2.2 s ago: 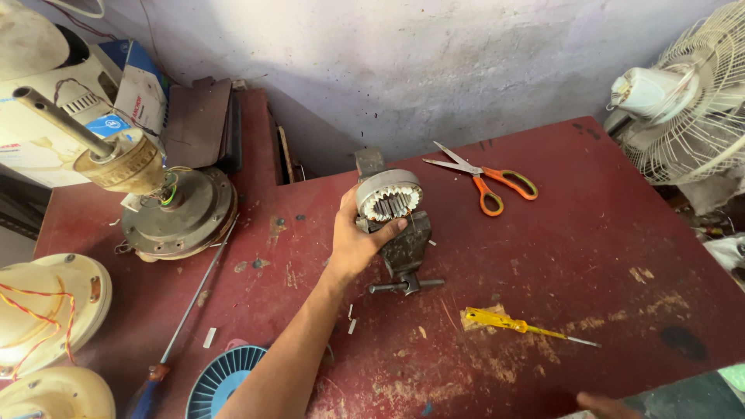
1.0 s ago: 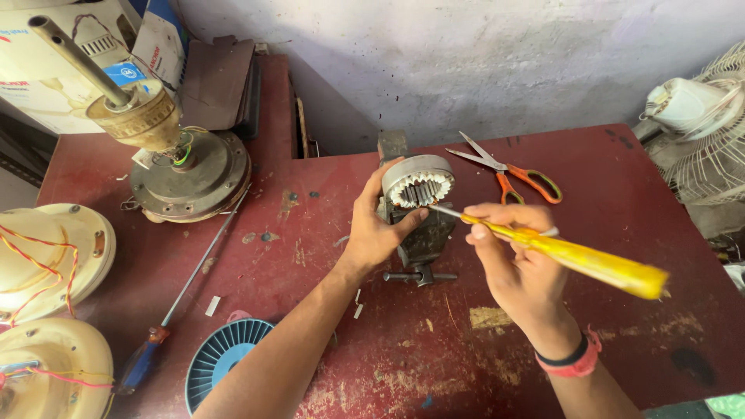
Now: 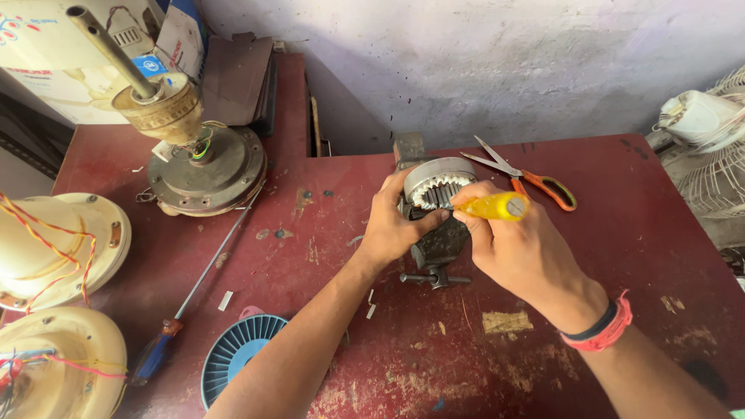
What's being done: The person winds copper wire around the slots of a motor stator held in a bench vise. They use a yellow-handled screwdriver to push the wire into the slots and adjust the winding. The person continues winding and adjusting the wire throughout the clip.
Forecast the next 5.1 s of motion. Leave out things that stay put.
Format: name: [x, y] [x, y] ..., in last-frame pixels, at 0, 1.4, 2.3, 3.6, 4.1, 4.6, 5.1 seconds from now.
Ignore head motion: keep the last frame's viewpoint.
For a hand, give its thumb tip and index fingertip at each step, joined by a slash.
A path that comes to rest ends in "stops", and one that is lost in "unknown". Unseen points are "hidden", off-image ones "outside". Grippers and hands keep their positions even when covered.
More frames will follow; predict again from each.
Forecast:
yellow-handled screwdriver: [489, 207] [548, 279] [524, 292] [556, 290] stops
thin copper wire: [466, 226] [466, 226] [466, 226] [466, 226] [455, 259] [440, 274] [447, 224]
left hand: [444, 216]/[425, 168] [446, 214]/[431, 172] [437, 218]/[421, 175] [436, 211]/[416, 176] [391, 222]/[399, 204] [424, 248]/[441, 232] [400, 231]/[404, 218]
right hand: [463, 211]/[463, 204] [502, 252]/[518, 243] [509, 285]/[522, 284] [519, 387]/[518, 385] [475, 297]/[480, 282] [431, 287]/[436, 284] [464, 221]/[468, 221]

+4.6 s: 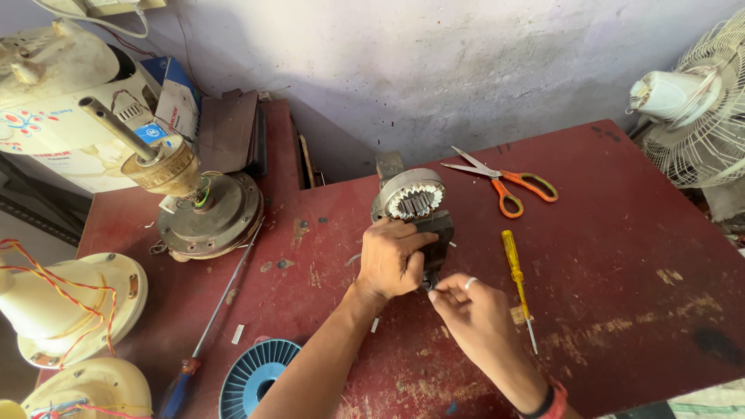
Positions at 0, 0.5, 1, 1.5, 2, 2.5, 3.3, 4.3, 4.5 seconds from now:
thin copper wire: [428, 277] [424, 229] [424, 205] [438, 221] [427, 218] [419, 211] [431, 216] [450, 234] [451, 238]
left hand: [417, 257]/[431, 239] [393, 244]/[395, 232] [424, 228]/[386, 181] [421, 223]/[392, 183] [400, 229]/[392, 190] [395, 235]/[407, 204] [398, 232]/[408, 197] [425, 232]/[412, 195] [426, 231]/[414, 198]
right hand: [433, 295]/[438, 291] [448, 225]/[453, 224] [428, 206]/[433, 198] [436, 230]/[448, 218] [432, 224]/[437, 218] [422, 214]/[430, 208] [432, 220]/[436, 214] [462, 258]/[465, 251] [466, 267]/[469, 258]

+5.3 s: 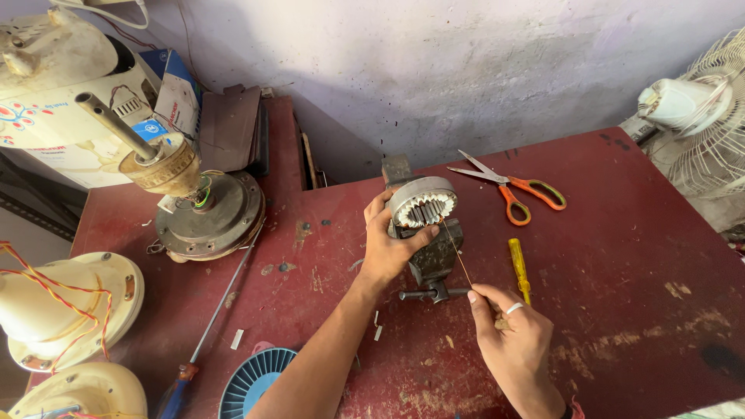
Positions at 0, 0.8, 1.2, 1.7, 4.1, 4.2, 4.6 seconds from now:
yellow-handled screwdriver: [524, 286] [524, 286] [524, 286] [524, 286] [524, 286] [524, 286] [537, 301]
thin copper wire: [458, 255] [457, 257] [449, 241] [438, 222] [437, 251] stops
right hand: [475, 295]/[478, 284] [474, 296]/[475, 284] [460, 266]/[467, 253] [442, 226]/[446, 222] unknown

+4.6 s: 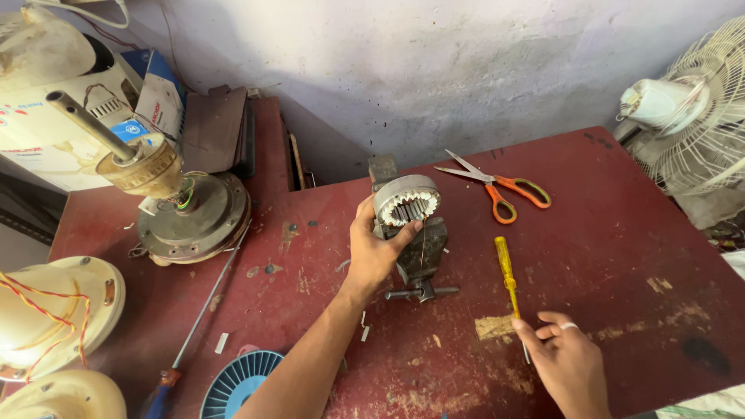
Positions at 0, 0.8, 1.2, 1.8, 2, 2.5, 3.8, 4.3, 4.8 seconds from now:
yellow-handled screwdriver: [512, 296] [543, 268] [480, 280] [460, 283] [458, 282] [450, 270] [459, 301] [452, 299] [442, 288]
left hand: [419, 224]/[396, 193] [422, 230]/[396, 186] [421, 228]/[398, 191] [422, 229]/[400, 196] [422, 229]/[399, 196] [424, 231]/[401, 197] [419, 228]/[401, 192] [408, 234]/[401, 197] [408, 236]/[401, 198]
right hand: [522, 328]/[544, 325] [485, 270]/[492, 261] [446, 251]/[452, 245] [438, 258]/[444, 257] [436, 255]/[441, 253] [431, 244]/[438, 244] [442, 260]/[447, 261] [432, 264]/[438, 263] [424, 259]/[428, 259]

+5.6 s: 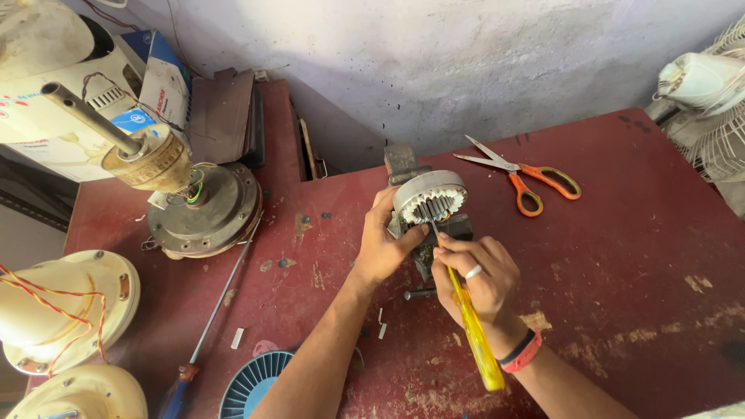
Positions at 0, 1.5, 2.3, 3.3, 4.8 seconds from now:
yellow-handled screwdriver: [462, 298] [499, 300] [490, 300] [483, 284] [556, 313]
right hand: [438, 252]/[444, 256] [466, 256]/[471, 257] [460, 254]/[466, 256] [452, 239]/[455, 239] [438, 228]/[447, 226]

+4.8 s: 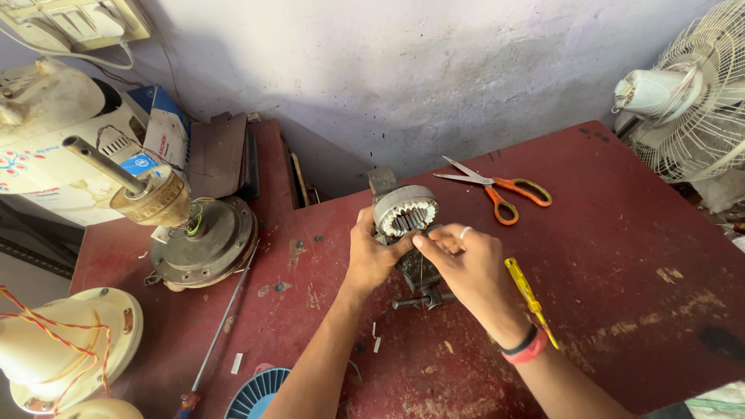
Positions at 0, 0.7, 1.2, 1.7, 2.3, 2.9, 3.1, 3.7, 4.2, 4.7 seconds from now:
thin copper wire: [420, 258] [450, 270] [436, 254] [425, 249] [435, 264] [447, 276] [439, 239] [428, 220] [443, 239] [423, 230]
left hand: [417, 235]/[399, 206] [421, 236]/[400, 204] [420, 234]/[402, 205] [418, 229]/[397, 202] [422, 230]/[397, 202] [434, 233]/[395, 196] [432, 236]/[396, 199] [423, 231]/[405, 206] stops
right hand: [422, 241]/[431, 240] [484, 332]/[482, 328] outside [424, 257]/[436, 245] [440, 262]/[441, 256] [460, 294]/[460, 285] [445, 248]/[448, 242] [427, 222]/[434, 219] [445, 260]/[449, 250] [428, 234]/[426, 222]

